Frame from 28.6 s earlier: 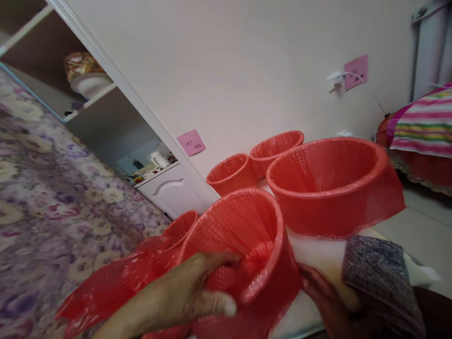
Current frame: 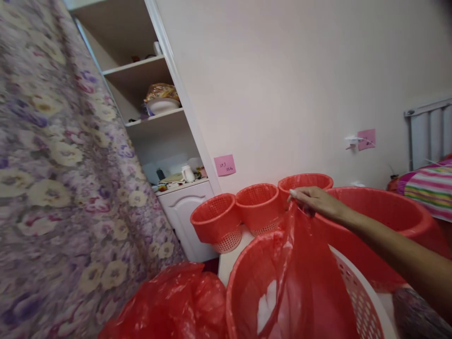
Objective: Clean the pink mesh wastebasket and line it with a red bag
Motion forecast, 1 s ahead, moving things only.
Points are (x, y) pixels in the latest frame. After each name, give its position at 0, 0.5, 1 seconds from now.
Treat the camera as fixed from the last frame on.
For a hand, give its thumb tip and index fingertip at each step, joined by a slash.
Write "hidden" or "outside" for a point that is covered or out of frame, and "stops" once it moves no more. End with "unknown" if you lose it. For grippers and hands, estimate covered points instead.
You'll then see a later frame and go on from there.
red plastic bag: (293, 278) (285, 280) (285, 270)
right hand: (291, 191)/(292, 204) (283, 229)/(288, 229) (281, 191)/(275, 190)

